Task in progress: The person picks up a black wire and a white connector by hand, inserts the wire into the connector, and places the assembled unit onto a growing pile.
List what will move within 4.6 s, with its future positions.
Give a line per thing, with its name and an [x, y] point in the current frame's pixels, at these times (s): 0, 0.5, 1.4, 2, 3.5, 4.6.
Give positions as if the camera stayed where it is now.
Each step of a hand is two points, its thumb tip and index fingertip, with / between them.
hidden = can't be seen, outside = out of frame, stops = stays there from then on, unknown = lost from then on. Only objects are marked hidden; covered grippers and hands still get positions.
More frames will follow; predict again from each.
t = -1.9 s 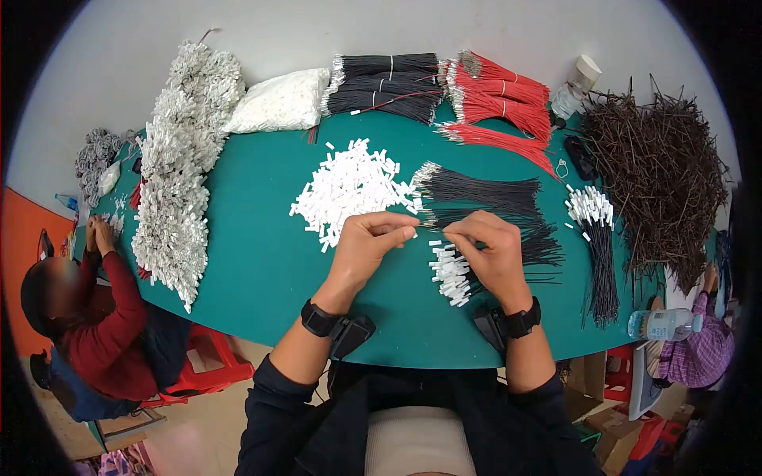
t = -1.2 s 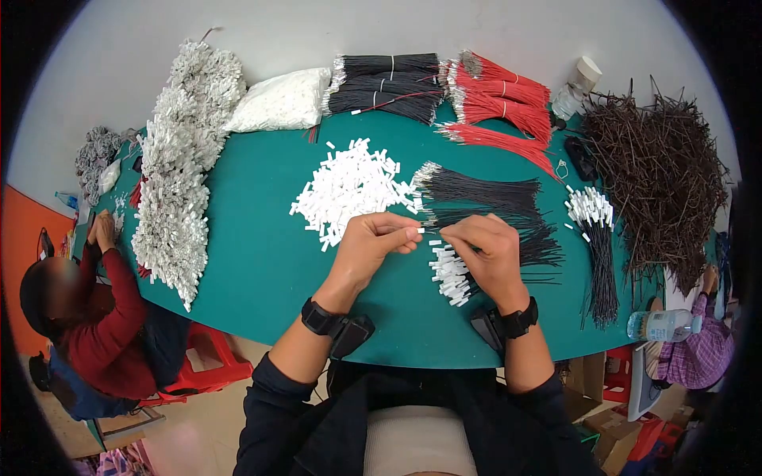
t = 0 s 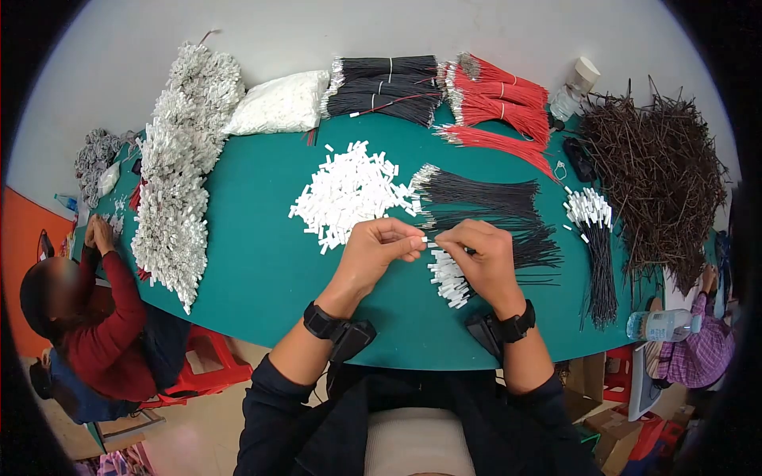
thin black wire: hidden hidden hidden [458, 226] [474, 244] [473, 246]
right hand: [440, 242]/[443, 240] [440, 242]/[441, 237] [450, 241]/[455, 236] [453, 232]/[454, 222] [449, 237]/[450, 231] [444, 238]/[446, 235]

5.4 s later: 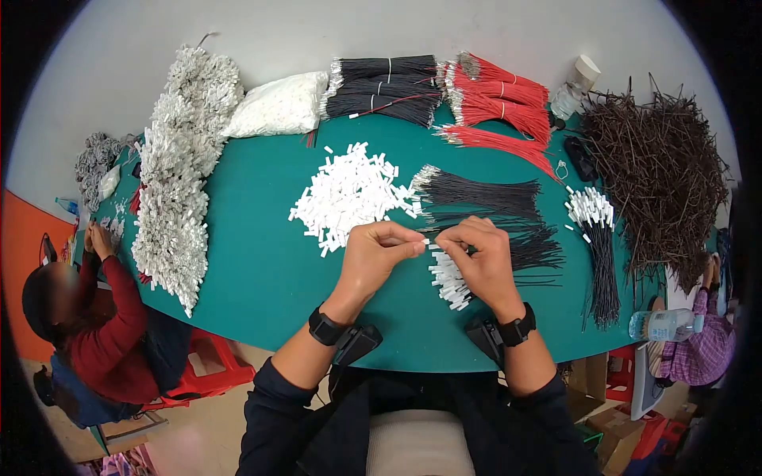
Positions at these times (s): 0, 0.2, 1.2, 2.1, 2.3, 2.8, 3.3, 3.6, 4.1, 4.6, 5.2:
small white connector: [425, 242] [429, 243] [451, 255] hidden hidden hidden hidden hidden hidden hidden hidden
thin black wire: [470, 250] [469, 252] [479, 263] hidden hidden hidden hidden hidden hidden hidden hidden
thin black wire: hidden hidden hidden [462, 231] [463, 230] [478, 240] stops
right hand: [440, 243]/[443, 243] [438, 244]/[442, 243] [462, 233]/[466, 228] [457, 228]/[459, 226] [456, 229]/[459, 225] [451, 234]/[453, 225] [450, 238]/[451, 231] stops

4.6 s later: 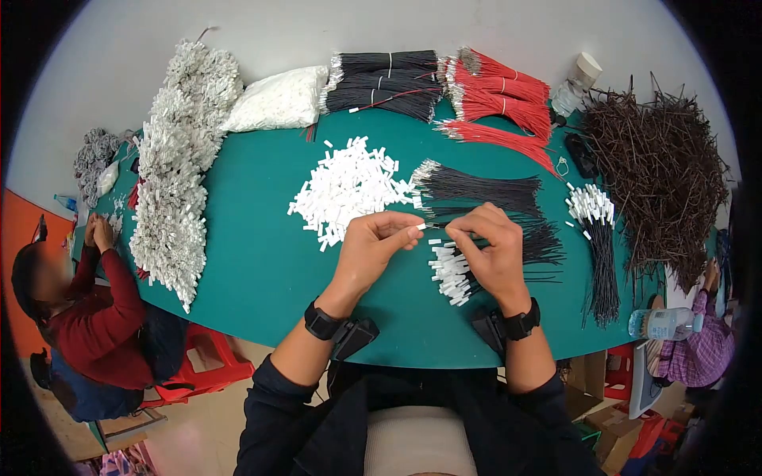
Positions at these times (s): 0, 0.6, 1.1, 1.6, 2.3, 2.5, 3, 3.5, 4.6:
left hand: [415, 229]/[420, 222] [416, 230]/[419, 222] [414, 232]/[413, 218] [411, 224]/[416, 221] [416, 231]/[422, 228] [420, 234]/[424, 227] [419, 237]/[422, 231] [421, 239]/[423, 231] [418, 245]/[419, 230]

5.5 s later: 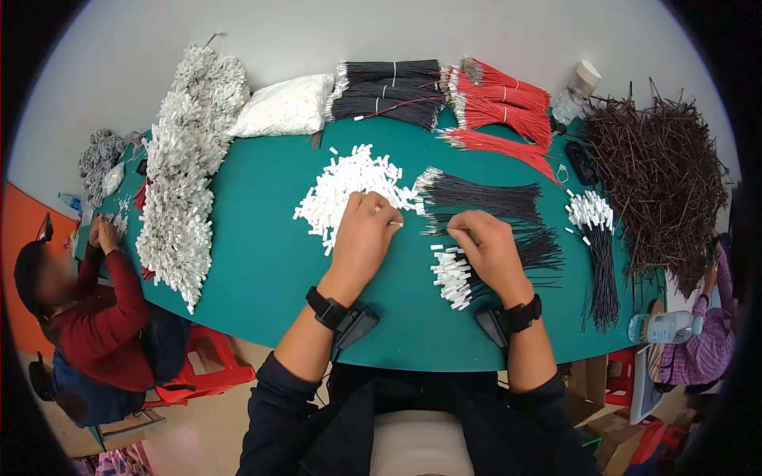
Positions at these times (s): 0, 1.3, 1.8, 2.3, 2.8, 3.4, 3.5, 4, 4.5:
small white connector: [396, 224] [424, 236] [423, 236] [425, 238] [430, 241] [436, 247] [437, 247] hidden hidden
thin black wire: [469, 234] [477, 246] [477, 247] [476, 248] [474, 249] [475, 253] [476, 255] hidden hidden
left hand: [394, 226]/[397, 216] [422, 238]/[427, 230] [418, 238]/[423, 230] [420, 241]/[423, 234] [423, 242]/[426, 236] [428, 245]/[427, 239] [432, 248]/[430, 238] [390, 238]/[379, 208] [339, 258]/[302, 224]
right hand: [452, 231]/[454, 225] [451, 239]/[454, 234] [452, 241]/[454, 235] [449, 241]/[451, 237] [444, 243]/[446, 238] [452, 242]/[457, 239] [459, 238]/[466, 236] [459, 239]/[462, 235] [456, 240]/[459, 238]

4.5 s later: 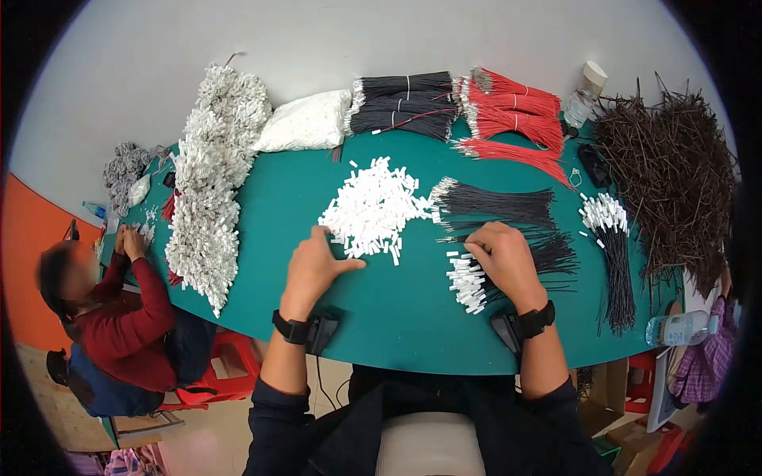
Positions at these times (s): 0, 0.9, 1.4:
left hand: [360, 265]/[325, 233] [437, 253]/[429, 241] [408, 224]/[382, 246]
right hand: [469, 246]/[473, 244] [473, 259]/[484, 254] [518, 267]/[544, 290]

